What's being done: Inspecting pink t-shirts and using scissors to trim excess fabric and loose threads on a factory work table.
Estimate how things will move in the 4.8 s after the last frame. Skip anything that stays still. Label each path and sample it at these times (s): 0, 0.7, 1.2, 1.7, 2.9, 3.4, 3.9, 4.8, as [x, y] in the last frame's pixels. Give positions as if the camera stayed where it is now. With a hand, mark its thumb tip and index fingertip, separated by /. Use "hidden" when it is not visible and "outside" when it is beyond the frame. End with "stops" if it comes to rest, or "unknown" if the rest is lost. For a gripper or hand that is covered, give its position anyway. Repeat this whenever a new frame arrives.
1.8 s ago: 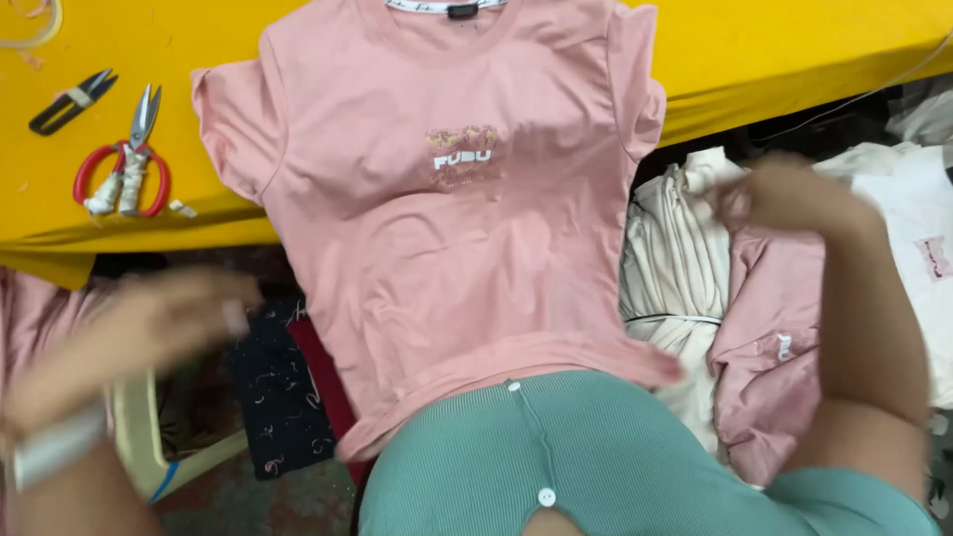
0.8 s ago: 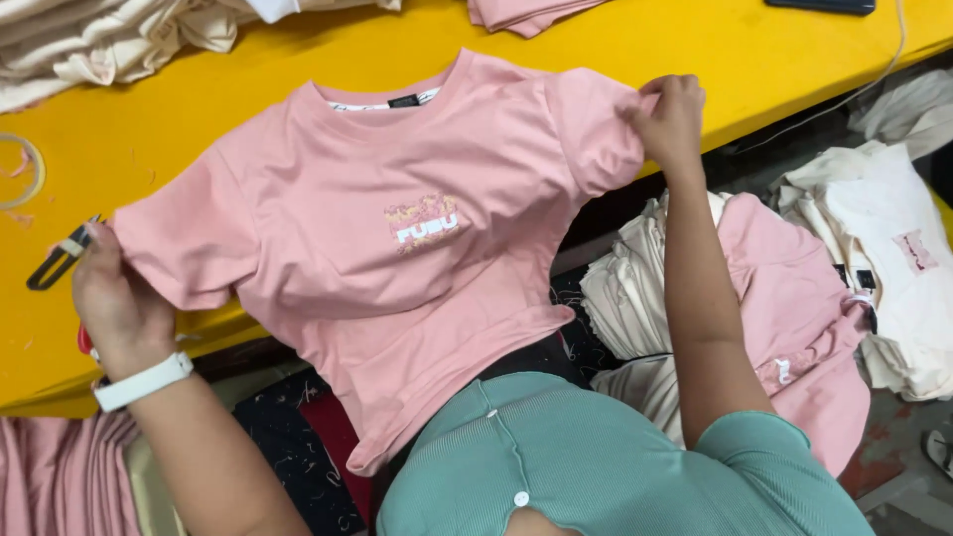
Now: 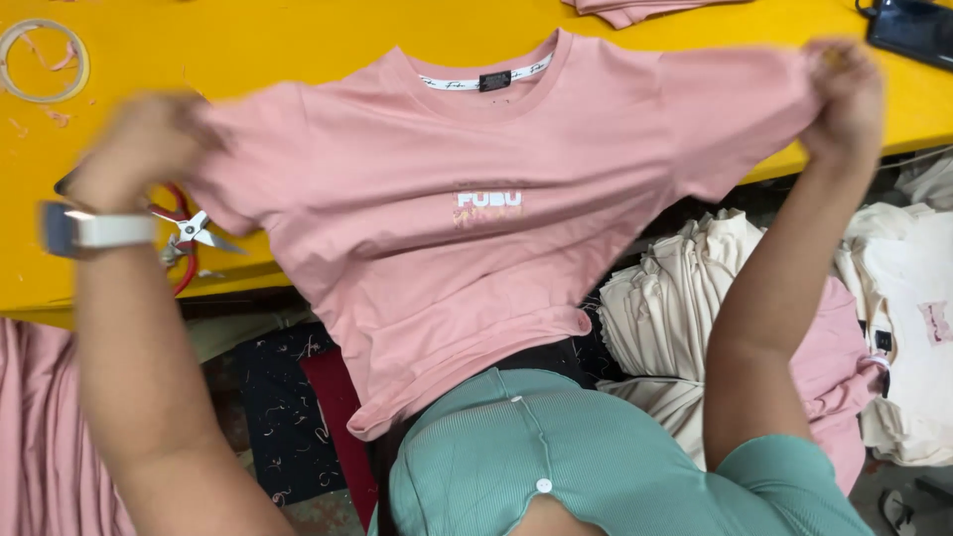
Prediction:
pink FUBU t-shirt: [476, 223] [475, 137] [472, 164] [472, 138] [477, 236] stops
left hand: [200, 132]/[203, 130] [194, 129]/[211, 162] [170, 127]/[134, 98] [254, 133]/[234, 117] [302, 235]/[285, 237] [346, 36]/[335, 25] [346, 31]/[322, 25] [363, 418]/[379, 394]
right hand: [800, 60]/[815, 43] [765, 70]/[748, 94] [811, 69]/[829, 50] unknown

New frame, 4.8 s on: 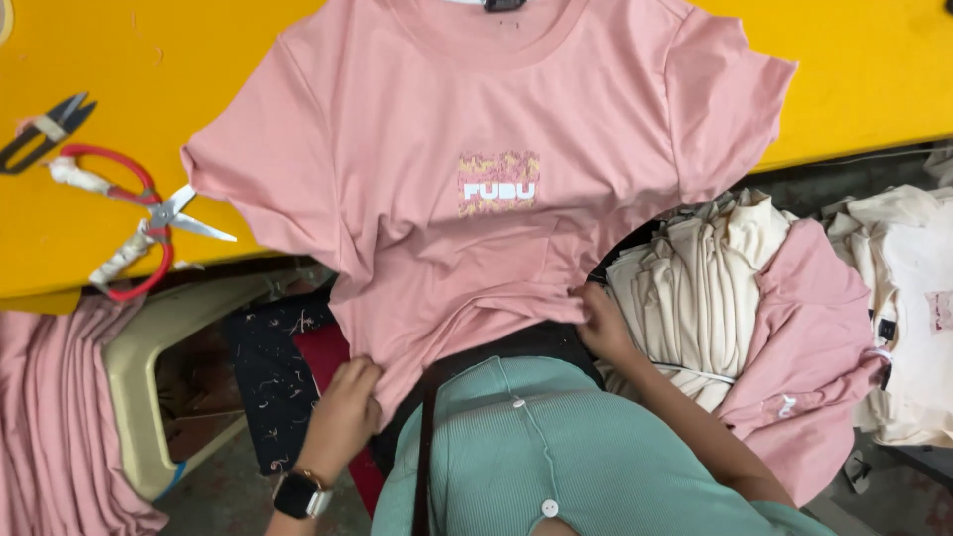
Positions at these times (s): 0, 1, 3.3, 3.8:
pink FUBU t-shirt: [488, 201] [504, 135] [493, 219] [490, 117]
left hand: [365, 401]/[381, 376] [199, 23]/[175, 4] outside [197, 94]/[183, 69]
right hand: [585, 318]/[571, 299] outside [952, 4]/outside [770, 11]/outside

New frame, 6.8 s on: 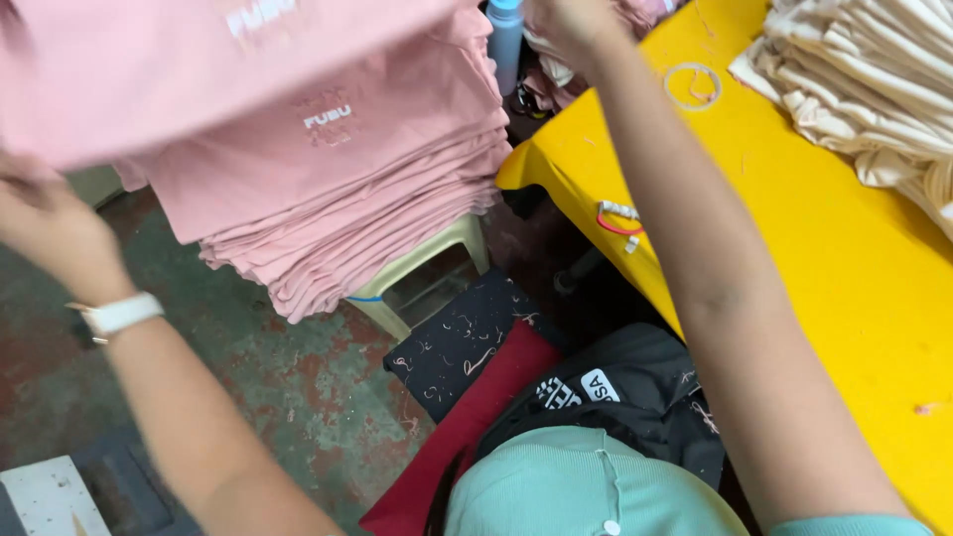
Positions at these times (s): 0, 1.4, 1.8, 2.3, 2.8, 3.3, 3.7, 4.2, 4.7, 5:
pink FUBU t-shirt: hidden outside outside [900, 427] outside [882, 356] stops
left hand: [40, 174]/[62, 195] outside outside [888, 149]/[881, 137] [826, 77]/outside [812, 220]/[812, 214] [864, 208]/[850, 212] [858, 178]/[843, 191] [892, 260]/[897, 256] [911, 278]/[905, 276]

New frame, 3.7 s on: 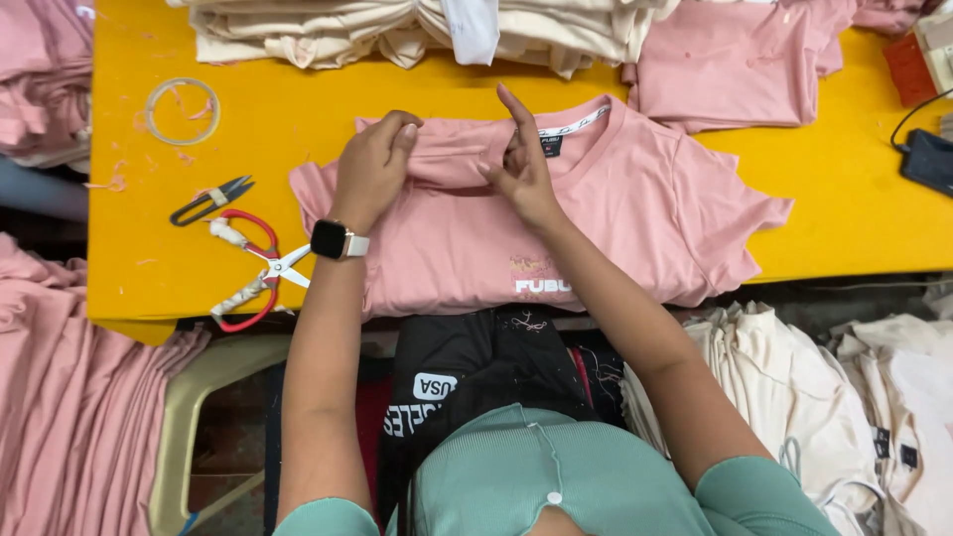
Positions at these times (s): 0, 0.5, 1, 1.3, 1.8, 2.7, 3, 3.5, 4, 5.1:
black thread snips: [211, 199] [211, 199] [211, 199] [211, 199] [211, 199] [211, 199] [211, 199] [211, 199] [211, 199] [290, 156]
left hand: [413, 128]/[417, 129] [373, 121]/[384, 130] [457, 166]/[457, 160] [477, 173]/[475, 173] [463, 176]/[462, 180] [411, 184]/[414, 164] [473, 213]/[480, 207] [469, 203]/[476, 200] [476, 211]/[487, 205] [314, 153]/[302, 143]
right hand: [477, 161]/[505, 93] [488, 165]/[515, 97] [482, 174]/[500, 127] [485, 193]/[502, 146] [494, 213]/[513, 166] [503, 219]/[519, 160] [502, 217]/[517, 167] [497, 220]/[512, 171] [494, 219]/[507, 172] [504, 213]/[508, 179]

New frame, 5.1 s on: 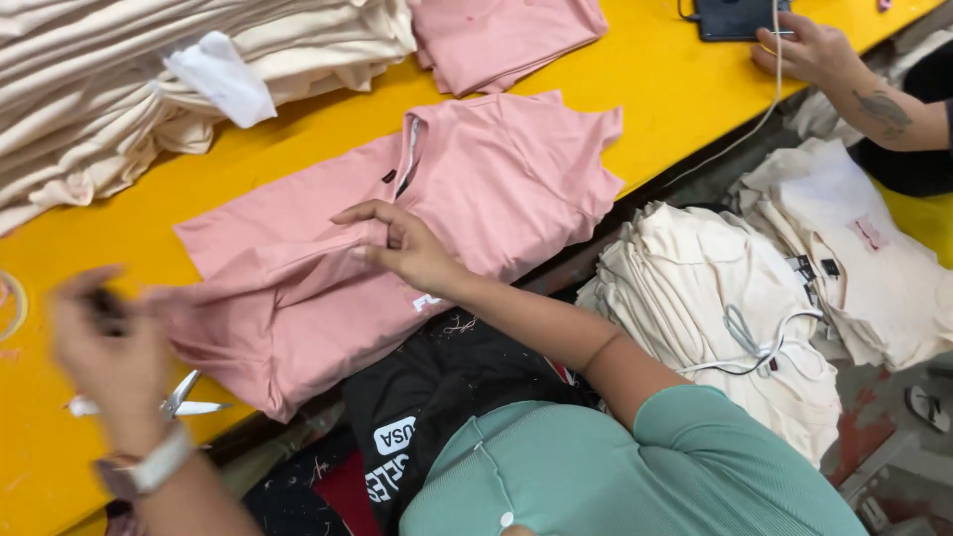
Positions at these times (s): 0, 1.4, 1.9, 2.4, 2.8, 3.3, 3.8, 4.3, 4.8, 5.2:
pink FUBU t-shirt: [410, 238] [436, 223] [436, 223] [436, 223] [398, 230] [396, 234] stops
black thread snips: [104, 310] hidden hidden hidden [289, 286] [321, 297] [295, 304] [354, 270] [320, 352] [337, 348]
right hand: [358, 254]/[341, 222] [688, 12]/[724, 13] [614, 95]/[616, 83] [474, 185]/[465, 170] [414, 236]/[401, 221] [374, 275]/[369, 227] [386, 271]/[378, 226] [442, 140]/[448, 130] [536, 208]/[546, 193] [535, 204]/[562, 191]

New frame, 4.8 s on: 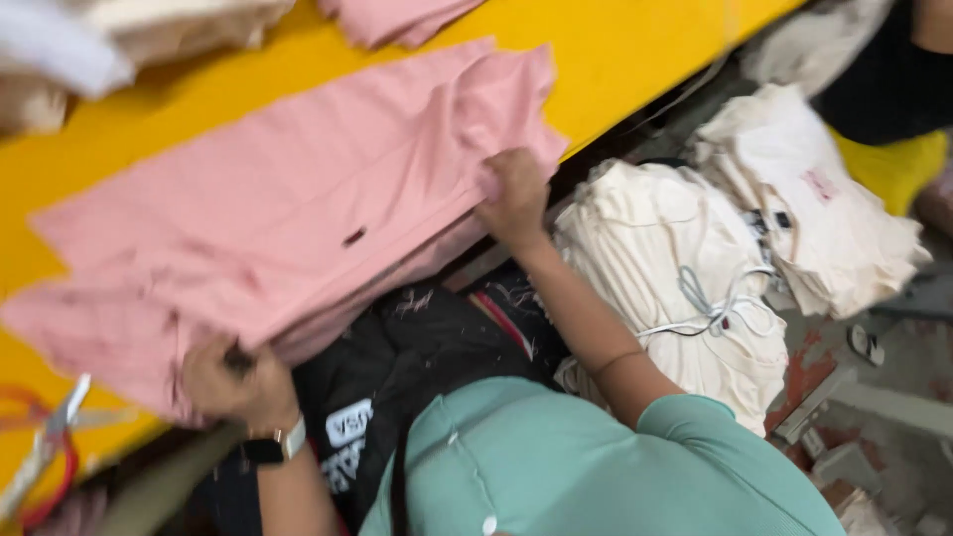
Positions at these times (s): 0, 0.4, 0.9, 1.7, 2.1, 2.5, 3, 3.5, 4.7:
pink FUBU t-shirt: [320, 223] [323, 224] [331, 223] [313, 201] [325, 204] [340, 221] [342, 227] [342, 218] [363, 182]
black thread snips: [238, 359] [256, 355] hidden hidden [189, 255] [222, 262] [221, 262] [211, 236] [418, 191]
left hand: [245, 331]/[230, 338] [225, 345]/[244, 335] [230, 353]/[236, 346] [187, 256]/[174, 244] [204, 241]/[189, 220] [229, 249]/[214, 227] [250, 254]/[214, 232] [234, 234]/[221, 221] [394, 181]/[407, 165]
right hand: [477, 182]/[486, 166] [477, 178]/[505, 162] [492, 183]/[510, 161] [476, 113]/[473, 103] [465, 113]/[454, 116] [474, 162]/[462, 124] [447, 165]/[437, 147] [439, 164]/[437, 157] [432, 178]/[430, 172]

